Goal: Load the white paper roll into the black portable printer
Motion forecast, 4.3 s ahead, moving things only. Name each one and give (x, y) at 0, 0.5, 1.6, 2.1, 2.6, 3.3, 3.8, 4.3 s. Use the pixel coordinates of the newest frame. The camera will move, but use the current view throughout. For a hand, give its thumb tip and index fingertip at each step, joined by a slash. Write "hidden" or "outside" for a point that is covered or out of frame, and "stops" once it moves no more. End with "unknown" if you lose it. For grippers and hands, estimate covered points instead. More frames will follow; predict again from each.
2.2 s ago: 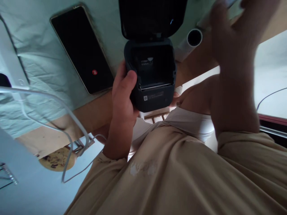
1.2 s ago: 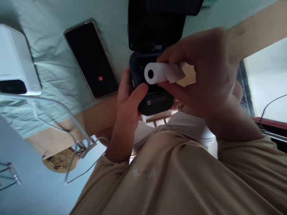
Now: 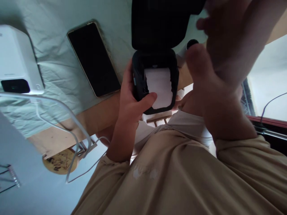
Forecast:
white paper roll with narrow core: (158, 81) (155, 103) (158, 88) (161, 86) (237, 41) (215, 22) stops
thin white paper roll with wide core: (187, 50) (187, 50) (187, 50) (187, 50) (187, 50) (187, 50) (205, 53) (163, 71)

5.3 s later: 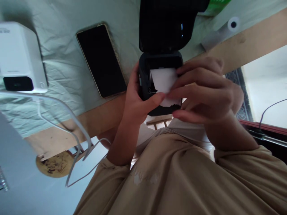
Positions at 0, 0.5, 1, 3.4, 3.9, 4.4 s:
black portable printer: (161, 81) (165, 80) (163, 80) (159, 79) (163, 76) (163, 75)
thin white paper roll with wide core: (164, 80) (171, 101) (168, 103) (159, 76) (175, 63) (194, 48)
left hand: (163, 93)/(144, 61) (166, 95)/(144, 59) (153, 91)/(143, 61) (133, 77)/(153, 62) (138, 74)/(150, 58) (145, 70)/(158, 64)
right hand: (172, 115)/(171, 96) (209, 53)/(192, 28) (166, 90)/(163, 49) (162, 80)/(158, 67) unknown

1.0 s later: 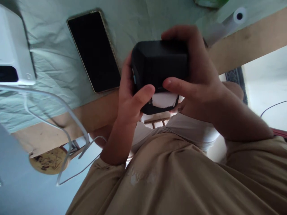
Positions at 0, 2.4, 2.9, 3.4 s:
thin white paper roll with wide core: (164, 100) (156, 72) (174, 58) (194, 43)
left hand: (147, 86)/(138, 53) (128, 71)/(149, 55) (133, 67)/(146, 50) (139, 62)/(154, 57)
right hand: (162, 86)/(160, 40) (159, 75)/(155, 62) unknown

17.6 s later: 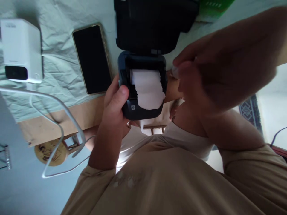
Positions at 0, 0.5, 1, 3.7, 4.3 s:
white paper roll with narrow core: hidden (157, 97) hidden (224, 49) (224, 49)
thin white paper roll with wide core: (175, 72) (175, 72) (175, 72) (150, 107) (148, 100)

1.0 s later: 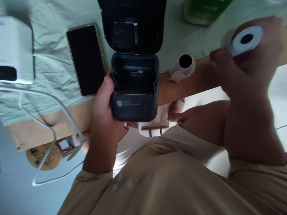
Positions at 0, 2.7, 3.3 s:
thin white paper roll with wide core: (182, 67) (142, 110) (143, 106)
left hand: (95, 74)/(116, 57) (130, 94)/(123, 72) (109, 71)/(125, 68)

